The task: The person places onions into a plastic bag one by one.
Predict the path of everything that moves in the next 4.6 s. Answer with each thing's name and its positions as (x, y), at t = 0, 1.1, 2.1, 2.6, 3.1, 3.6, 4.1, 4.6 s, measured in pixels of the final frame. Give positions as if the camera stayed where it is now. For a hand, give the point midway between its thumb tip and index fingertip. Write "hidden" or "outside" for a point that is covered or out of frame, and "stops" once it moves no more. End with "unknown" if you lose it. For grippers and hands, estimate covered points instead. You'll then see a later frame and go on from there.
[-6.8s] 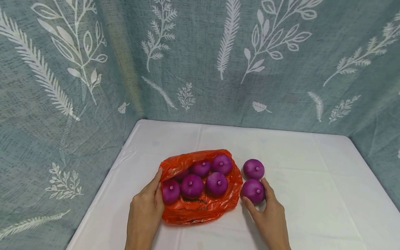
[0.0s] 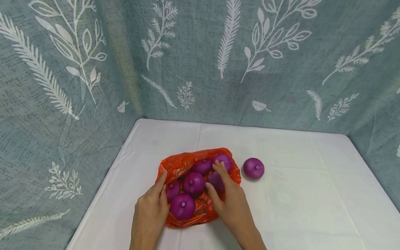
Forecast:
purple onion: (253, 169) (253, 169) (254, 167) (254, 168) (254, 167) (253, 163) (250, 160) (240, 163)
right hand: (198, 173) (246, 160) (242, 165) (242, 165) (241, 165) (239, 161) (236, 159) (226, 163)

